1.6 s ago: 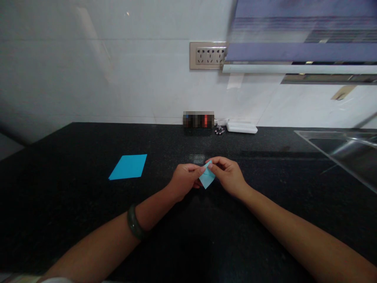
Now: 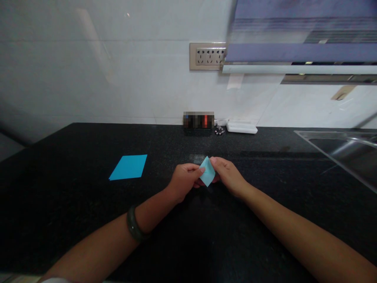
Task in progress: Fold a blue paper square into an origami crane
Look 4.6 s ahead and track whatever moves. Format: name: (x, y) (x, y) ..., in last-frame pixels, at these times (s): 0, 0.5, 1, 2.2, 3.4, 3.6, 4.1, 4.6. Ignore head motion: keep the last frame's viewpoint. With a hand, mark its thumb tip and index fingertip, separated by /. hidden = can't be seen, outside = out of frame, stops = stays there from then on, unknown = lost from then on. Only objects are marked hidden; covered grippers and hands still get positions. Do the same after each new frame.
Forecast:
light blue folded origami paper: (207, 171) (205, 173) (200, 168) (205, 173) (204, 165) (204, 169) stops
left hand: (205, 169)/(206, 173) (206, 172)/(208, 170) (199, 167)/(200, 168) (202, 166)/(203, 165) (199, 164)/(198, 165) (202, 165)/(204, 163) (204, 165)/(206, 166) (204, 166)/(205, 167)
right hand: (211, 162)/(206, 168) (209, 171)/(206, 169) (208, 176)/(207, 163) (207, 167)/(207, 173) (209, 167)/(209, 162) (209, 167)/(208, 167) (207, 168)/(207, 168) (211, 165)/(207, 166)

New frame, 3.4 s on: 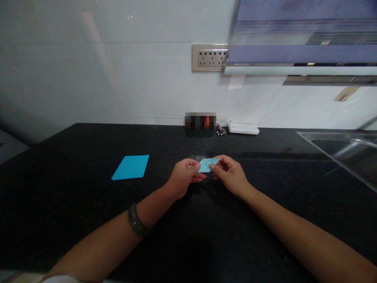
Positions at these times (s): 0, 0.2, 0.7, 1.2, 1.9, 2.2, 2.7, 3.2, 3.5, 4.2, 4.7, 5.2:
light blue folded origami paper: (207, 165) (206, 170) (206, 172) (206, 172) (207, 172) (206, 172) (207, 172) (207, 174) (207, 174) (208, 171) stops
left hand: (201, 165)/(200, 165) (205, 165)/(207, 164) (206, 166)/(208, 167) (207, 167)/(208, 167) (207, 167)/(208, 170) (206, 167)/(207, 170) (206, 167)/(207, 170) (208, 168)/(208, 170) (208, 169)/(209, 169) (208, 170)/(208, 165) (205, 170)/(207, 173) (206, 173)/(209, 175)
right hand: (211, 167)/(211, 162) (211, 168)/(210, 167) (210, 169)/(209, 168) (214, 166)/(209, 167) (217, 164)/(212, 172) (216, 165)/(214, 171) (217, 164)/(215, 169) (209, 169)/(209, 169) (211, 168)/(210, 168) (212, 166)/(211, 169) (212, 170)/(210, 170) (213, 171)/(212, 172)

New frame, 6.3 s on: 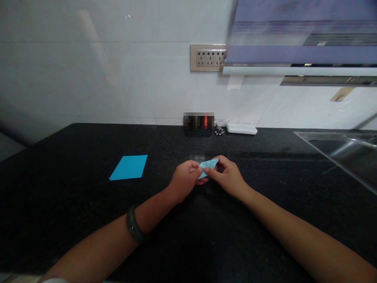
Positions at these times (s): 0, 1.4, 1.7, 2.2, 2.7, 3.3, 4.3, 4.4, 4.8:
light blue folded origami paper: (207, 167) (209, 174) (207, 174) (209, 168) (208, 169) (208, 166) (209, 163) (209, 163) (208, 156)
left hand: (205, 169)/(203, 168) (207, 170)/(205, 165) (205, 169)/(204, 166) (208, 169)/(207, 173) (210, 174)/(210, 175) (211, 173)/(210, 176) (202, 165)/(199, 174) (202, 165)/(199, 173) (199, 159)/(200, 174)
right hand: (207, 169)/(211, 166) (214, 160)/(210, 167) (209, 168)/(210, 174) (211, 165)/(209, 170) (207, 168)/(209, 171) (210, 166)/(211, 170) (219, 155)/(222, 164) (220, 155)/(223, 164) (221, 157)/(218, 158)

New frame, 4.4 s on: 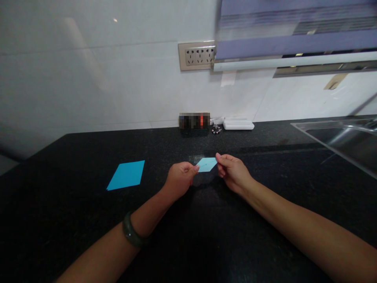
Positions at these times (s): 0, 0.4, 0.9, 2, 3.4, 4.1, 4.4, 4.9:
light blue folded origami paper: (206, 164) (205, 156) (200, 164) (203, 168) stops
left hand: (199, 167)/(197, 176) (196, 161)/(198, 176) (200, 166)/(205, 167) stops
right hand: (217, 154)/(221, 164) (218, 156)/(215, 158) (208, 174)/(209, 173) (212, 166)/(206, 164) (212, 164)/(206, 166) (210, 166)/(205, 162) stops

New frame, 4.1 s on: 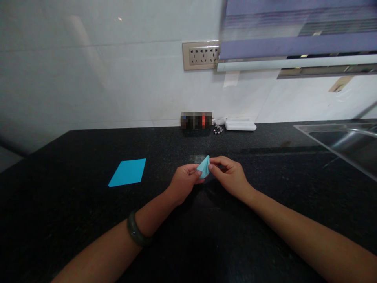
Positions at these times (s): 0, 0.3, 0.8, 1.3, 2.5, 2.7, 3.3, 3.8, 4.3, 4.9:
left hand: (204, 172)/(208, 167) (204, 171)/(208, 166) (203, 171)/(207, 167) (205, 172)/(206, 169) (207, 172)/(208, 172) (206, 172)/(207, 172) (205, 170)/(206, 171) (204, 170)/(210, 167) (199, 164)/(209, 167) (207, 173)/(211, 174)
right hand: (212, 166)/(207, 162) (211, 168)/(207, 161) (214, 168)/(207, 160) (211, 168)/(206, 160) (211, 168)/(205, 163) (212, 168)/(206, 162) (213, 169)/(207, 166) (212, 165)/(211, 165) (210, 169)/(209, 167) (209, 170)/(206, 170)

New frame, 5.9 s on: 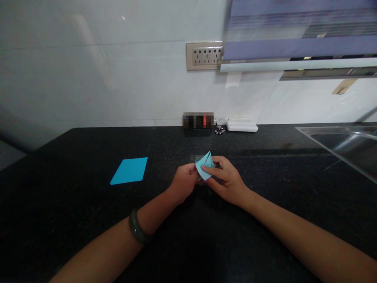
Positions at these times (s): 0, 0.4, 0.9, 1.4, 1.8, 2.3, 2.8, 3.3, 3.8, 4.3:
right hand: (208, 179)/(201, 168) (209, 175)/(201, 167) (207, 179)/(198, 170) (205, 181)/(200, 165) (211, 173)/(202, 165) (210, 178)/(201, 168) (212, 172)/(214, 168) (209, 170)/(209, 170) (210, 167)/(211, 168) (208, 170)/(210, 167)

